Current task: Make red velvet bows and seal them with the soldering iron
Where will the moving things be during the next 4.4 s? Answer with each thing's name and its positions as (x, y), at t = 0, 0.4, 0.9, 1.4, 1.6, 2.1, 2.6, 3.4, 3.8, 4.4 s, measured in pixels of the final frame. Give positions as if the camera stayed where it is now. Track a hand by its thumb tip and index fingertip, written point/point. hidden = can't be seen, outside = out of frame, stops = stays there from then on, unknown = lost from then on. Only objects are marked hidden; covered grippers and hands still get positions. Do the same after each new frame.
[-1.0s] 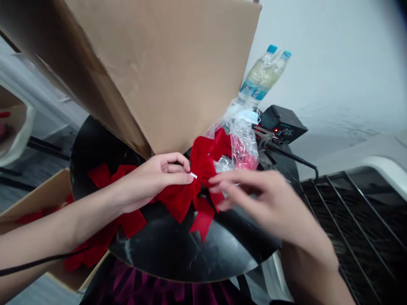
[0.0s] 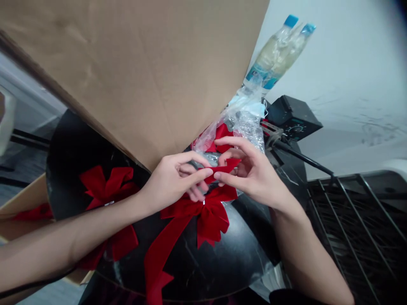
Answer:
red velvet bow: (202, 204) (202, 204) (202, 204) (202, 204) (202, 204) (204, 203) (206, 210) (210, 212) (215, 208) (218, 207)
short red velvet strip: (219, 171) (219, 176) (218, 173) (215, 178) (216, 181) (220, 238) (225, 227) (217, 202) stops
left hand: (219, 175)/(212, 167) (216, 186)/(216, 173) (216, 183)/(213, 166) (212, 182)/(212, 169) (213, 184)/(213, 169) (211, 209)/(203, 200) (209, 223)/(219, 204) (215, 224)/(229, 210) (219, 206)/(201, 197) (216, 204)/(214, 193)
right hand: (217, 178)/(218, 150) (229, 181)/(227, 179) (223, 178)/(227, 175) (217, 183)/(213, 167) (215, 183)/(214, 182) (228, 239)/(224, 241) (229, 231)/(230, 231) (215, 203)/(216, 205) (217, 205)/(219, 207) (219, 204)/(226, 205)

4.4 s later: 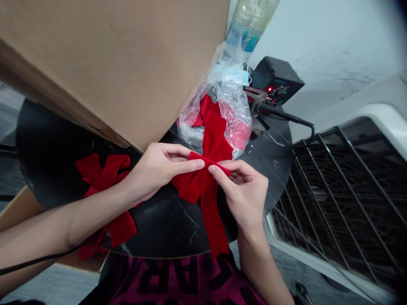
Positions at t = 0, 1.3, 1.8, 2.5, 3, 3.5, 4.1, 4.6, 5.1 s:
red velvet bow: (207, 168) (207, 174) (208, 170) (205, 187) (201, 165) (192, 151) (196, 158) (196, 163) (199, 175)
short red velvet strip: (209, 164) (213, 175) (213, 170) (206, 180) (202, 163) (203, 154) (207, 163) (204, 171) hidden
left hand: (206, 166)/(203, 158) (208, 179)/(197, 165) (205, 180)/(204, 156) (208, 183)/(202, 186) (206, 163)/(203, 163) (199, 152)/(189, 144) (202, 157)/(194, 154) (200, 162)/(201, 168) (206, 173)/(206, 172)
right hand: (209, 167)/(216, 167) (211, 175)/(221, 182) (209, 171)/(217, 175) (223, 196)/(216, 202) (234, 197)/(229, 201) (207, 222)/(204, 216) (205, 178)/(202, 179) unknown

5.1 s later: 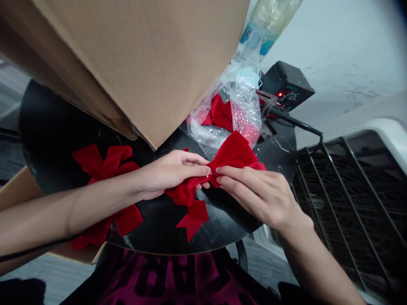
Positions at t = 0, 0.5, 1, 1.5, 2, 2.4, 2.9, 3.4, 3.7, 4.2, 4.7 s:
red velvet bow: (211, 174) (208, 175) (213, 180) (213, 167) (211, 156) (211, 156) (212, 157) (209, 168) (207, 169) stops
black soldering iron: (293, 120) (293, 120) (293, 120) (293, 120) (293, 120) (293, 120) (293, 120) (321, 124) (314, 165) (262, 190) (256, 190)
left hand: (216, 173)/(214, 172) (213, 182)/(206, 157) (215, 187)/(211, 161) (217, 168)/(215, 147) (212, 158)/(204, 141) (212, 160)/(199, 143) (212, 153)/(213, 150) (212, 166)/(215, 164) (209, 168)/(213, 165) stops
right hand: (227, 185)/(217, 182) (214, 178)/(210, 174) (213, 176)/(212, 175) (223, 181)/(225, 172) (213, 172)/(218, 166) (211, 170)/(210, 173) (275, 124)/(279, 123) (311, 120)/(314, 120) (305, 157)/(296, 150) (252, 186)/(253, 180) (241, 185)/(244, 179)

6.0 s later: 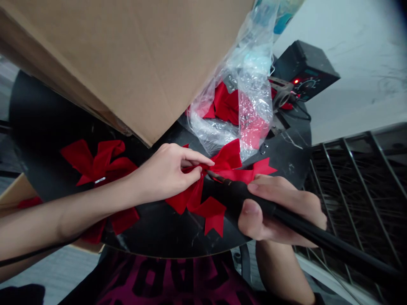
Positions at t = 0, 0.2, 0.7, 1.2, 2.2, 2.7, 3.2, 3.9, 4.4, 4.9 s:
red velvet bow: (100, 179) (100, 179) (100, 179) (100, 179) (100, 179) (98, 178) (137, 181) (198, 184) (203, 171) (203, 171)
short red velvet strip: hidden hidden hidden hidden hidden hidden hidden (222, 103) (244, 109) (290, 101)
black soldering iron: (258, 202) (256, 201) (254, 201) (394, 140) (311, 112) stops
right hand: (247, 194)/(248, 195) (242, 192)/(243, 192) (235, 192)/(240, 187) (295, 146)/(306, 144) (278, 125)/(286, 128) (90, 185)/(104, 174) unknown

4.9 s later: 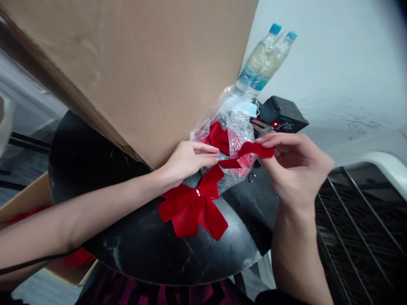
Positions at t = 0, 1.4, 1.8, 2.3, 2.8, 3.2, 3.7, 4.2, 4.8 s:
red velvet bow: (197, 196) (197, 196) (197, 196) (197, 196) (197, 196) (197, 200) (206, 192) (216, 182) (220, 181)
short red velvet strip: (256, 150) (222, 158) (220, 161) (221, 167) (225, 176) (236, 196) (222, 207) (236, 191) (221, 183)
left hand: (224, 162)/(222, 150) (215, 164)/(220, 153) (214, 165)/(215, 152) (212, 169)/(220, 156) (216, 174)/(219, 165) (210, 201)/(205, 182) (211, 202)/(210, 192) (224, 182)/(230, 184) (225, 188)/(216, 185)
right hand: (255, 151)/(262, 145) (229, 167)/(231, 161) (226, 166)/(231, 155) (218, 171)/(218, 166) (221, 182)/(221, 178) (233, 199)/(232, 200) (224, 209)/(227, 214) (245, 199)/(245, 203) (221, 187)/(221, 192)

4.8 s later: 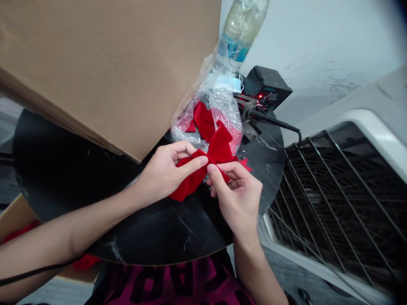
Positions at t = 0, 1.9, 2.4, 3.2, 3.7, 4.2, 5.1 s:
red velvet bow: (207, 160) (211, 162) (204, 169) (200, 165) (193, 180) (197, 178) (190, 181)
short red velvet strip: (209, 161) (217, 167) (212, 166) (205, 164) (204, 170) (203, 176) hidden
left hand: (212, 165)/(203, 164) (205, 172)/(203, 148) (205, 172)/(201, 170) (203, 166)/(196, 162) (195, 186)/(197, 179) (197, 178)/(201, 148) (194, 188)/(197, 154)
right hand: (208, 165)/(210, 170) (217, 171)/(221, 169) unknown

